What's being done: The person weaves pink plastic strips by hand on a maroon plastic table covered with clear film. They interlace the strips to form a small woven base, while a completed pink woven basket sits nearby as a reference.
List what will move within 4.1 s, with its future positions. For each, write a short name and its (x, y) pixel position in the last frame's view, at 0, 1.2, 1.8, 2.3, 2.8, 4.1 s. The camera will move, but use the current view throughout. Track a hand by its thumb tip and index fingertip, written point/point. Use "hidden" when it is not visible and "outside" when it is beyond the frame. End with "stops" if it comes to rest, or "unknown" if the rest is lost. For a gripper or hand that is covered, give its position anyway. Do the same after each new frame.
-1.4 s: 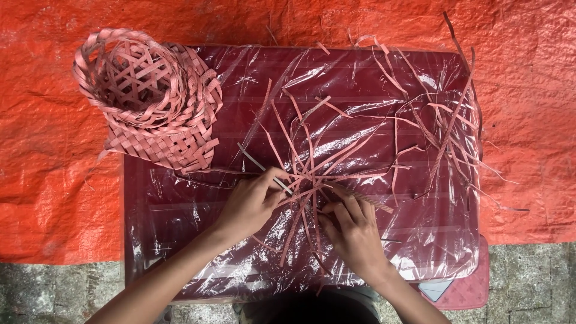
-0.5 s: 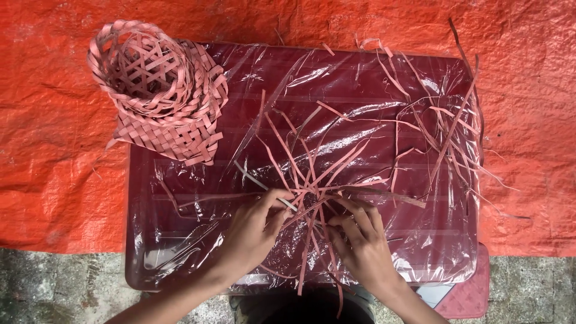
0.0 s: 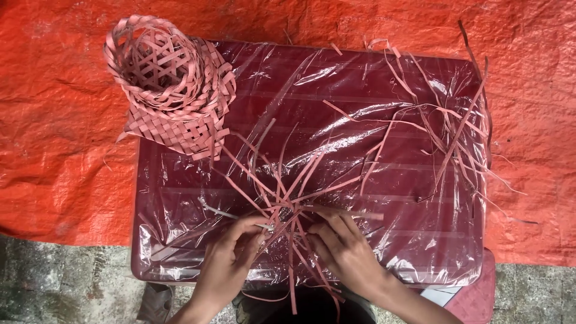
small woven base of radiating pink strips: (284, 213) (310, 202) (315, 201) (316, 201) stops
left hand: (258, 239)/(265, 224) (265, 247)/(295, 212) (292, 226)/(313, 205) (291, 233)/(316, 212) (289, 218)/(315, 216) (290, 204)/(322, 205)
right hand: (315, 239)/(311, 235) (369, 213)/(340, 210) (355, 213)/(341, 211) (360, 210)/(328, 204) (349, 211)/(329, 205) (338, 223)/(330, 210)

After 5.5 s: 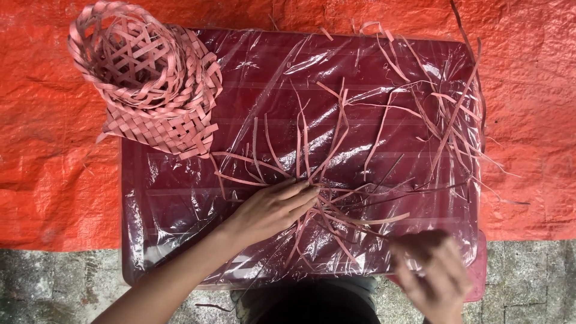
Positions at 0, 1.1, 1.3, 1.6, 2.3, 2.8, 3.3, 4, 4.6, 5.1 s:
small woven base of radiating pink strips: (312, 195) (317, 191) (314, 190) (314, 189) (313, 185) stops
left hand: (278, 202)/(316, 199) (293, 195)/(320, 188) (294, 195)/(315, 184) (289, 195)/(318, 177) (277, 202)/(323, 170) (286, 199)/(329, 175) (289, 211)/(321, 178) (285, 198)/(324, 172) (288, 197)/(322, 165) (287, 192)/(320, 165)
right hand: (390, 252)/(389, 241) (364, 225)/(370, 223) (320, 216)/(325, 217) (311, 203)/(322, 190) (327, 203)/(326, 194) (371, 193)/(362, 184) (345, 209)/(339, 187) (335, 202)/(323, 194) (317, 209)/(315, 201) (321, 208)/(320, 199)

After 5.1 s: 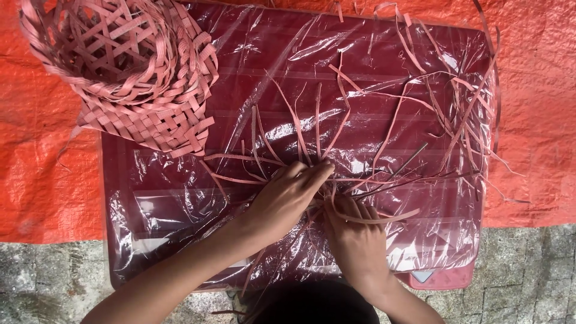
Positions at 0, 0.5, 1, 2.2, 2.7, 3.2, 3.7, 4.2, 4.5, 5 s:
left hand: (292, 193)/(330, 165) (287, 194)/(321, 173) (320, 225)/(316, 180) (313, 209)/(317, 185) (306, 208)/(318, 182) (301, 207)/(317, 182) (301, 205)/(317, 183) (299, 207)/(326, 176) (311, 193)/(329, 184) (307, 194)/(334, 181)
right hand: (329, 211)/(328, 202) (338, 215)/(329, 202) (342, 220)/(331, 212) (340, 198)/(333, 201) (338, 210)/(335, 206) (329, 210)/(331, 202) (332, 213)/(329, 203) (335, 226)/(334, 217) (337, 224)/(330, 215) (323, 209)/(332, 201)

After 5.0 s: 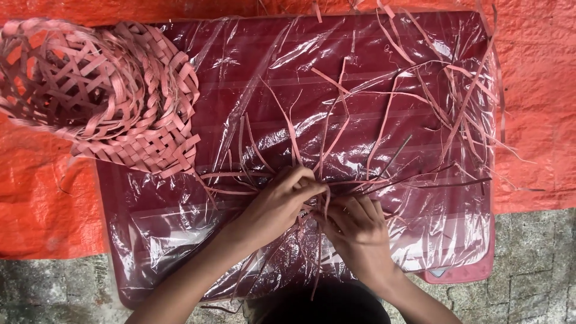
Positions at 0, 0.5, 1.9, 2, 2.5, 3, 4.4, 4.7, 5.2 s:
long pink plastic strip: hidden hidden (459, 115) (458, 119) (468, 107) (469, 141) (565, 176) (354, 149) (383, 140)
tangle of thin pink strips: (460, 104) (460, 104) (456, 125) (453, 124) (456, 116) (451, 112) (425, 114) stops
left hand: (300, 203)/(325, 189) (307, 205)/(319, 192) (312, 206)/(317, 195) stops
right hand: (317, 218)/(325, 209) (319, 221)/(324, 211) (468, 130)/(467, 120) (466, 132)/(463, 124) (482, 112)/(482, 104) (443, 150)/(451, 136) (543, 177)/(533, 179) (369, 167)/(360, 163) (389, 153)/(380, 154)

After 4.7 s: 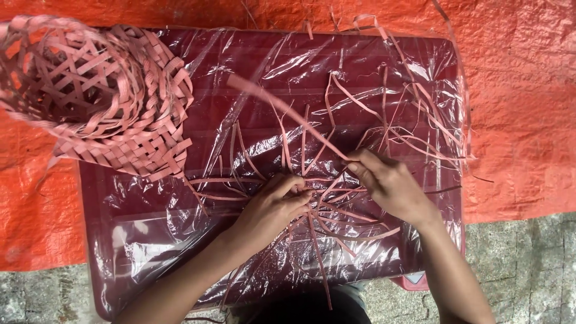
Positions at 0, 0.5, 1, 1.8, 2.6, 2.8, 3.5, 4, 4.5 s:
long pink plastic strip: (342, 157) (369, 149) (412, 146) (352, 166) (361, 176) (358, 187) (348, 199) (355, 201) (345, 209)
right hand: (356, 173)/(348, 170) (374, 161)/(366, 162) (417, 162)/(404, 155) (368, 182)/(349, 170) (370, 194)/(355, 188) (374, 199)/(358, 195) (372, 220)/(349, 206) (363, 226)/(347, 205) (351, 230)/(333, 223)

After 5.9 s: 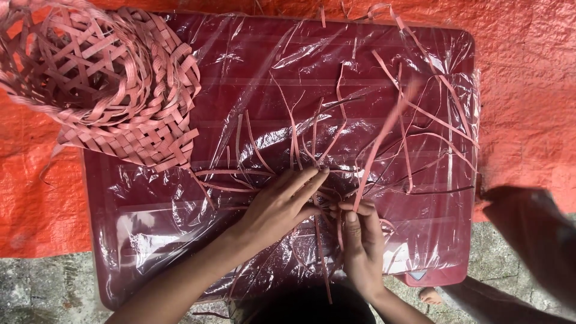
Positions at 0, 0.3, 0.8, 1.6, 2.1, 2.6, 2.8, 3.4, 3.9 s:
long pink plastic strip: (356, 207) (347, 201) (341, 188) (329, 207) (319, 206) (317, 207) stops
left hand: (318, 213)/(326, 173) (317, 213)/(330, 179) (319, 216)/(326, 180) (315, 212)/(322, 177) (311, 212)/(324, 173) (306, 211)/(323, 188) (308, 213)/(323, 184) (270, 207)/(323, 185) (308, 223)/(323, 183)
right hand: (346, 216)/(338, 210) (346, 208)/(338, 202) (356, 197)/(354, 196) (333, 225)/(335, 223) (321, 226)/(320, 223) (319, 228)/(319, 235) (319, 228)/(317, 230) (319, 226)/(315, 223) (328, 220)/(316, 211)

